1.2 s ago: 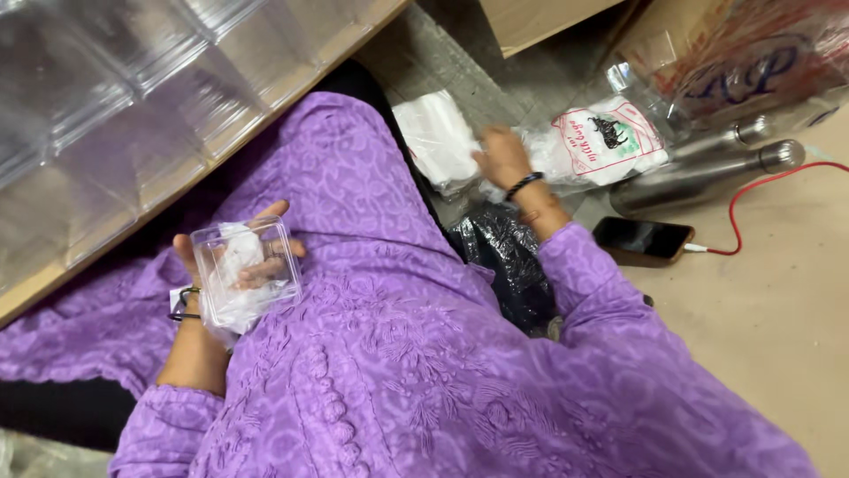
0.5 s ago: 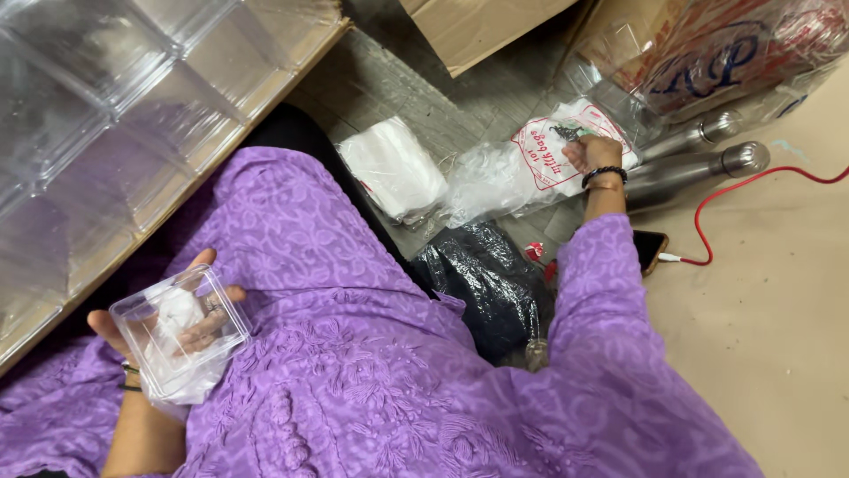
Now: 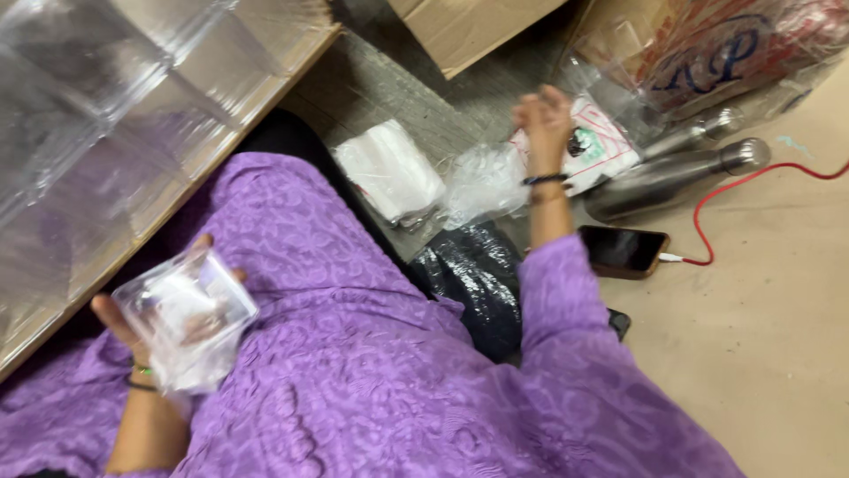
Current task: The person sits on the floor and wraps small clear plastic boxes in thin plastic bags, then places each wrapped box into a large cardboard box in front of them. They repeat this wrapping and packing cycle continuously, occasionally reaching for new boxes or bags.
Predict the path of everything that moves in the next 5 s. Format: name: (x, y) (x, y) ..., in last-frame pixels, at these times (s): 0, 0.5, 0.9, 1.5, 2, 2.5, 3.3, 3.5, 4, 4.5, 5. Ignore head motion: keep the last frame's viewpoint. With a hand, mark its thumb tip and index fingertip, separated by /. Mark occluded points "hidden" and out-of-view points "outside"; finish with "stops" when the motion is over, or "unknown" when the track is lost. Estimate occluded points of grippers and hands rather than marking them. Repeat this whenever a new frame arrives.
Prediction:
small clear plastic box: (186, 308) (192, 276) (98, 336) (90, 350) (131, 344) (81, 364) (120, 337) (133, 345) (11, 365) outside outside
thin translucent plastic bag: (190, 339) (201, 338) (114, 404) (112, 433) (158, 430) (113, 440) (162, 400) (175, 419) (125, 428) outside (36, 392)
left hand: (90, 296)/(203, 241) (94, 294)/(143, 227) (110, 376)/(12, 286) (168, 378)/(13, 306) (48, 368)/(115, 295) (129, 394)/outside (78, 360)/(73, 308) (117, 366)/(92, 323) (33, 384)/outside outside outside
right hand: (528, 95)/(543, 87) (204, 319)/(172, 237) (167, 357)/(88, 283) (175, 369)/(90, 306) (189, 367)/(95, 329) (172, 370)/(88, 329) (181, 348)/(144, 309) (188, 367)/(146, 319) (76, 400)/outside (48, 372)/outside outside

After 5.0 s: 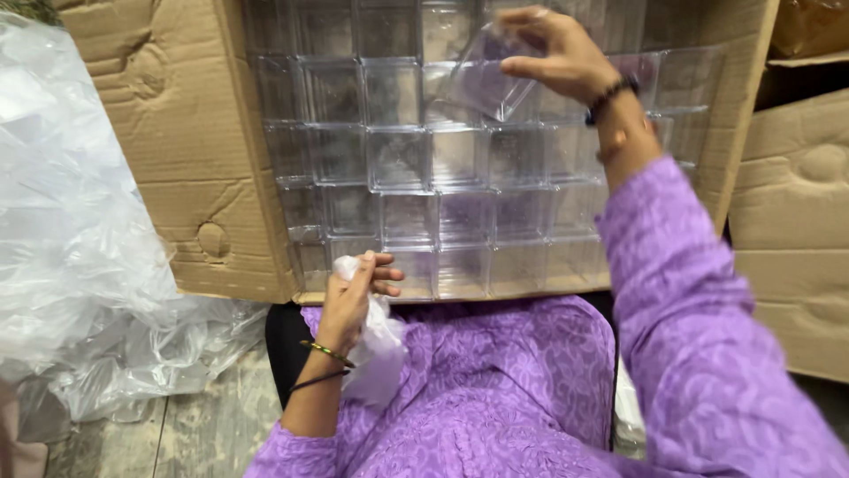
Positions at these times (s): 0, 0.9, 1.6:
thin translucent plastic bag: (371, 335) (414, 241) (431, 258)
left hand: (368, 254)/(389, 258) (362, 172)/(389, 160) (428, 198)/(424, 184)
right hand: (502, 73)/(502, 21) (459, 211)/(472, 191) (447, 207)/(446, 204)

